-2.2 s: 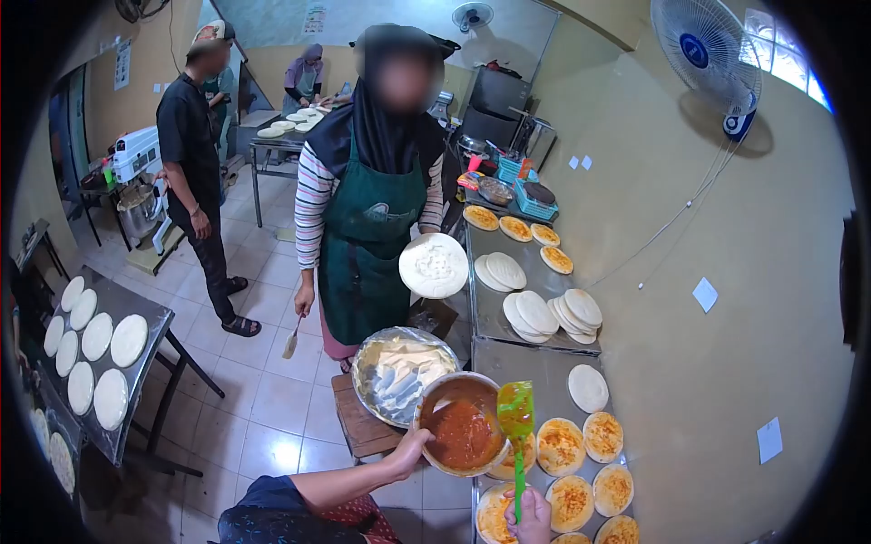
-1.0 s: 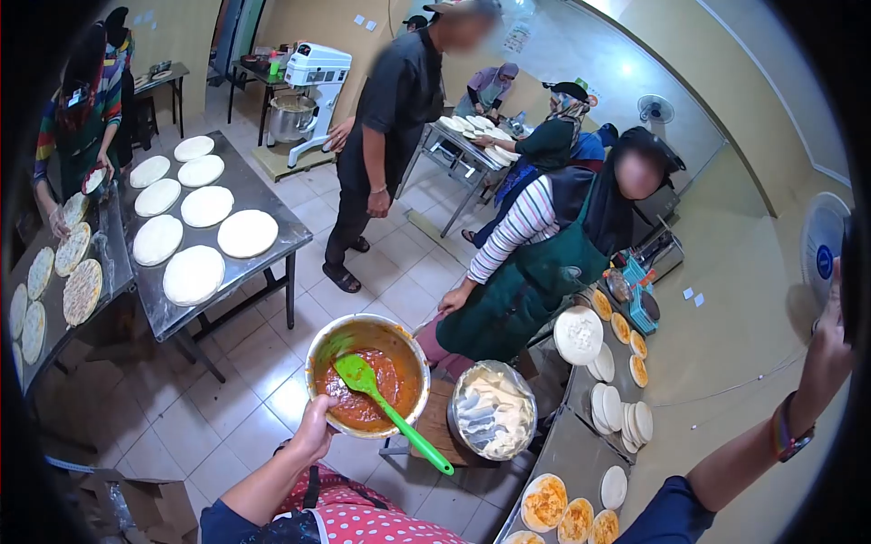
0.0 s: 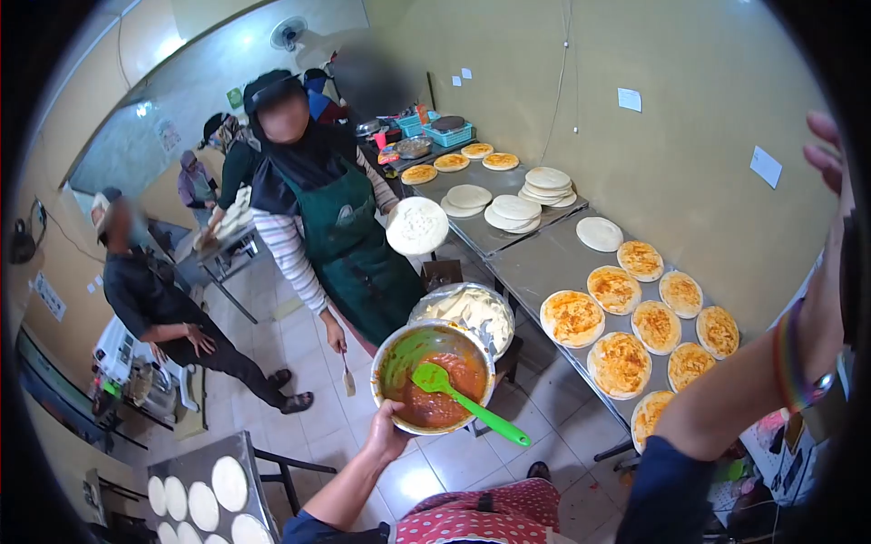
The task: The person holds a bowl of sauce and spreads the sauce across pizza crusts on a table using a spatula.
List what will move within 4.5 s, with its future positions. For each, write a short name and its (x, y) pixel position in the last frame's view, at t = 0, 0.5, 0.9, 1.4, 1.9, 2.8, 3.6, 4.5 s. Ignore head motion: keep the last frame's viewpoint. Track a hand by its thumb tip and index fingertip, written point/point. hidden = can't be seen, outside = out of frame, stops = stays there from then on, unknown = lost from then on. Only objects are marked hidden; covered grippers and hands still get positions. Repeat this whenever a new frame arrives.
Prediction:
metal bowl of red sauce: (433, 377) (339, 427) (330, 450) (418, 410) (456, 365) (312, 423) (331, 480) (324, 385)
green sauce spatula: (468, 404) (376, 444) (369, 449) (465, 413) (489, 392) (348, 449) (377, 473) (362, 406)
left hand: (401, 404)/(412, 393) (320, 458)/(333, 445) (331, 487)/(338, 472) (417, 451)/(418, 436) (431, 395)/(438, 385) (292, 454)/(308, 443) (341, 520)/(340, 502) (308, 421)/(317, 405)

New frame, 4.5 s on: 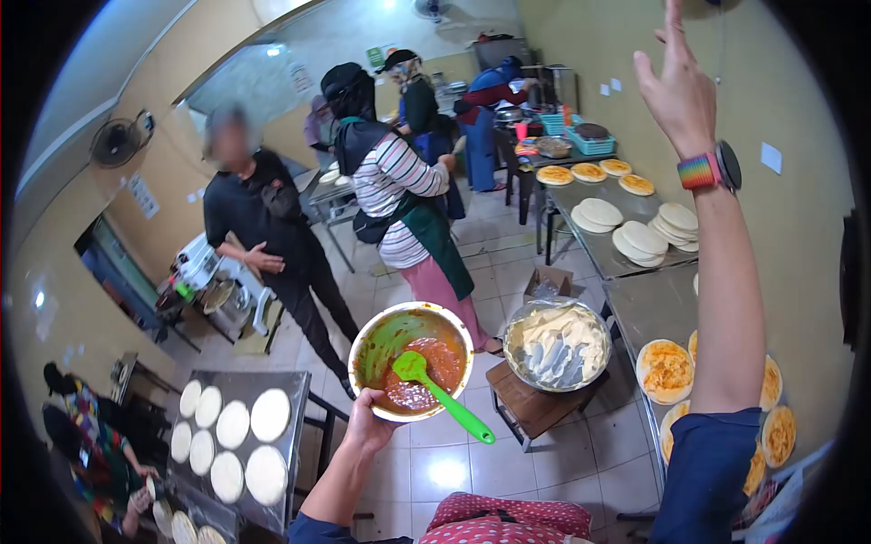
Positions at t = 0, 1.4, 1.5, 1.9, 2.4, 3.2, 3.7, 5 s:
metal bowl of red sauce: (411, 362) (301, 301) (307, 285) (329, 221) (333, 186) (303, 223) (309, 207) (347, 175)
green sauce spatula: (442, 396) (330, 301) (336, 285) (345, 238) (342, 203) (313, 231) (320, 210) (345, 173)
left hand: (381, 393)/(395, 380) (295, 325)/(301, 322) (301, 307)/(307, 304) (319, 237)/(328, 237) (319, 199)/(328, 200) (292, 231)/(300, 234) (303, 213)/(308, 216) (336, 180)/(341, 182)
right hand: (644, 54)/outside (315, 86)/(316, 56) (333, 81)/(327, 55) (441, 78)/(426, 51) (452, 155)/(456, 159) (327, 146)/(336, 132) (340, 140)/(342, 136) (344, 175)/(347, 174)

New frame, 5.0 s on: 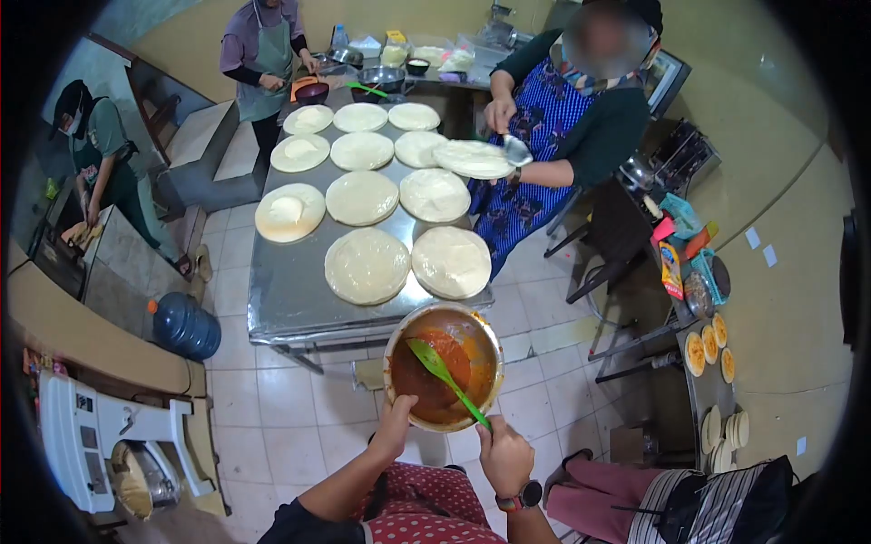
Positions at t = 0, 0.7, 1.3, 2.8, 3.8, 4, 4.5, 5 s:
metal bowl of red sauce: (442, 367) (375, 316) (439, 279) (302, 288) (324, 306) (351, 303) (385, 281) (418, 260)
green sauce spatula: (450, 382) (419, 351) (472, 299) (456, 259) (450, 274) (489, 291) (491, 249) (508, 292)
left hand: (410, 396)/(411, 380) (351, 351)/(322, 325) (420, 309)/(412, 300) (283, 328)/(289, 316) (324, 347)/(325, 338) (355, 344)/(351, 337) unknown
right hand: (483, 429)/(491, 425) (455, 381)/(453, 381) (502, 328)/(492, 331) (471, 291)/(472, 281) (488, 293)/(481, 284) (525, 306)/(517, 296) (517, 273)/(512, 261) (542, 310)/(538, 303)

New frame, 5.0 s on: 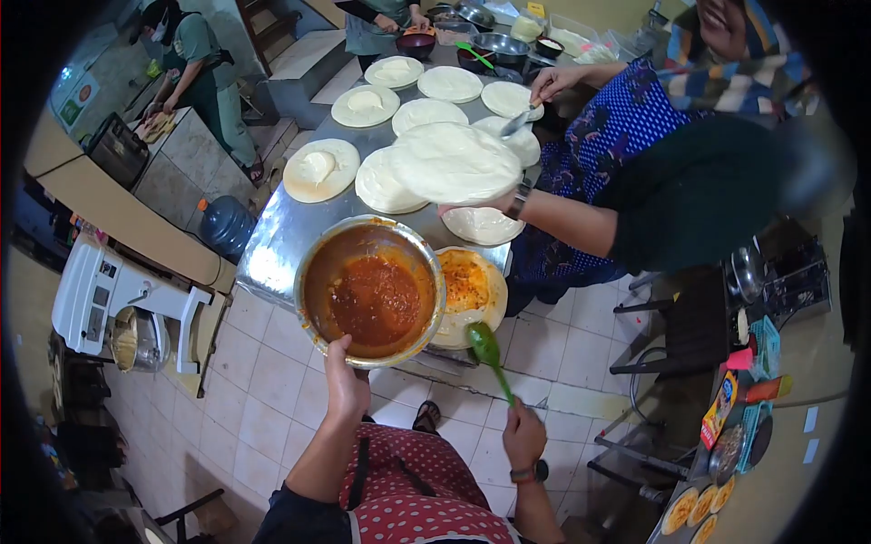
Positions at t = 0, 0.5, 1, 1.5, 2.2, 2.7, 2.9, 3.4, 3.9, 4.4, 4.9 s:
metal bowl of red sauce: (370, 291) (383, 314) (337, 319) (301, 315) (282, 308) (300, 336) (319, 340) (332, 342) (337, 316) (272, 257) (220, 253)
green sauce spatula: (494, 364) (404, 346) (463, 346) (448, 334) (432, 372) (506, 324) (477, 378) (443, 383) (357, 353) (317, 305) (352, 273)
left hand: (344, 335)/(349, 322) (347, 344)/(350, 323) (301, 343)/(313, 338) (267, 338)/(282, 331) (248, 332)/(264, 324) (270, 367)/(284, 353) (291, 377)/(305, 362) (308, 382)/(318, 364) (309, 346)/(297, 316) (246, 285)/(254, 271) (198, 280)/(210, 274)
right hand: (518, 407)/(521, 395) (429, 403)/(434, 388) (445, 403)/(453, 394) (433, 380)/(444, 369) (424, 423)/(434, 407) (512, 369)/(518, 360) (480, 425)/(487, 415) (455, 431)/(461, 418) (369, 403)/(379, 393) (308, 354)/(300, 353) (335, 319)/(347, 302)

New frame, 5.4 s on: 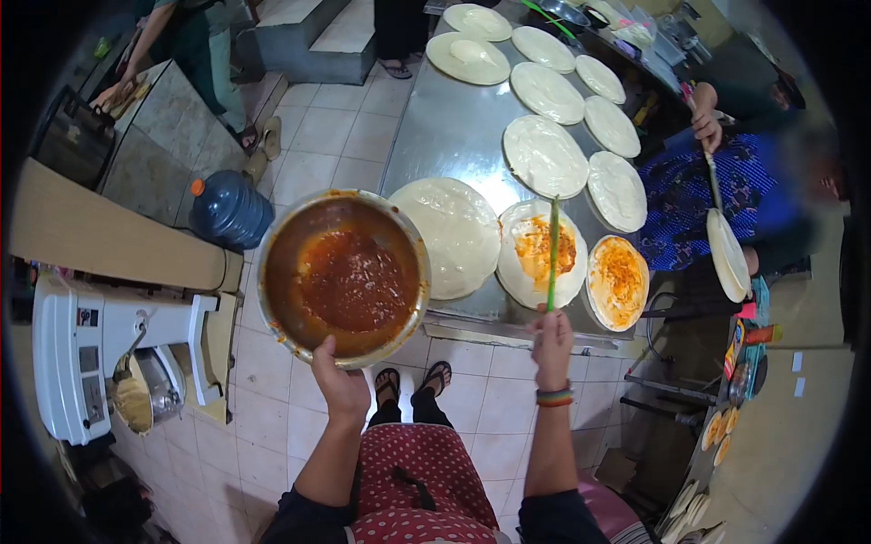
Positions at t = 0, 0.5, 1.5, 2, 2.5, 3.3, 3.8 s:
metal bowl of red sauce: (344, 279) (340, 262) (510, 234) (449, 186) (397, 167) (386, 176) (420, 191)
green sauce spatula: (553, 258) (491, 246) (521, 309) (522, 317) (569, 254) (543, 340) (529, 293)
left hand: (325, 338)/(333, 317) (330, 325)/(326, 301) (467, 253)/(449, 215) (406, 214)/(416, 210) (348, 203)/(361, 197) (336, 216)/(346, 209) (365, 227)/(375, 219)
right hand: (547, 312)/(538, 307) (504, 304)/(497, 298) (533, 362)/(520, 358) (531, 372)/(538, 358) (565, 305)/(571, 292) (535, 396)/(545, 381) (533, 358)/(547, 340)

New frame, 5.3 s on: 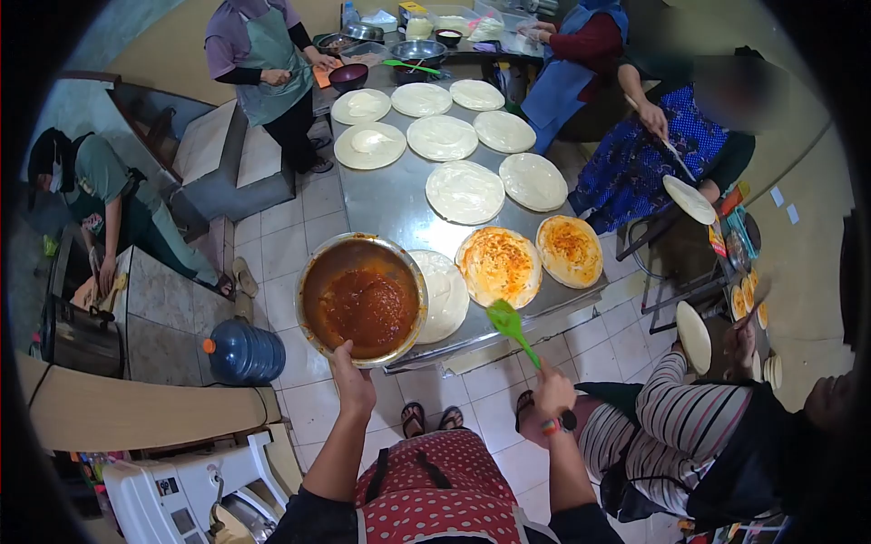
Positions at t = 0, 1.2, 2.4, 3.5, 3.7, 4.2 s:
metal bowl of red sauce: (361, 299) (396, 246) (349, 156) (402, 168) (405, 159) (404, 148)
green sauce spatula: (519, 337) (442, 328) (356, 294) (407, 336) (400, 271) (404, 270)
left hand: (346, 342)/(347, 330) (361, 262)/(366, 247) (313, 161)/(330, 163) (361, 164)/(381, 169) (366, 151)/(385, 159) (366, 141)/(382, 149)
right hand: (541, 372)/(543, 358) (436, 369)/(423, 364) (336, 331)/(349, 328) (361, 356)/(379, 355) (359, 306)/(381, 301) (359, 302)/(378, 303)

